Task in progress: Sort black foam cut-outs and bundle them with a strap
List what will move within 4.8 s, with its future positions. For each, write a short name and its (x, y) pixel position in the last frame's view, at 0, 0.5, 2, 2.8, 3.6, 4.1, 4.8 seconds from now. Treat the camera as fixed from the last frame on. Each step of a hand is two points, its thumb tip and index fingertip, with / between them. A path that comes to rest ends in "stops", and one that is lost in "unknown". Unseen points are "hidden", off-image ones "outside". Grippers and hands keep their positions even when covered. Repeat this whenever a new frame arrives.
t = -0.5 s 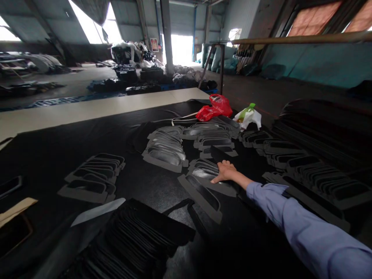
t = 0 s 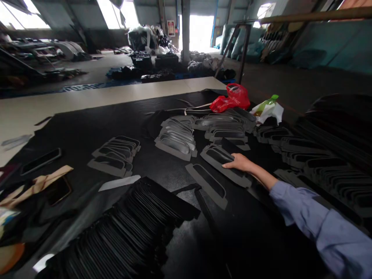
bunch of black foam cut-outs: (224, 164) (206, 184) hidden (39, 253) (42, 264) outside outside
right hand: (221, 167)/(225, 163) (205, 184)/(211, 181) unknown

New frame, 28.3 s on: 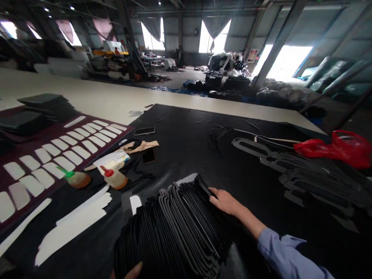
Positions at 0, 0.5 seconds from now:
right hand: (210, 197)/(208, 191) (206, 203)/(203, 198)

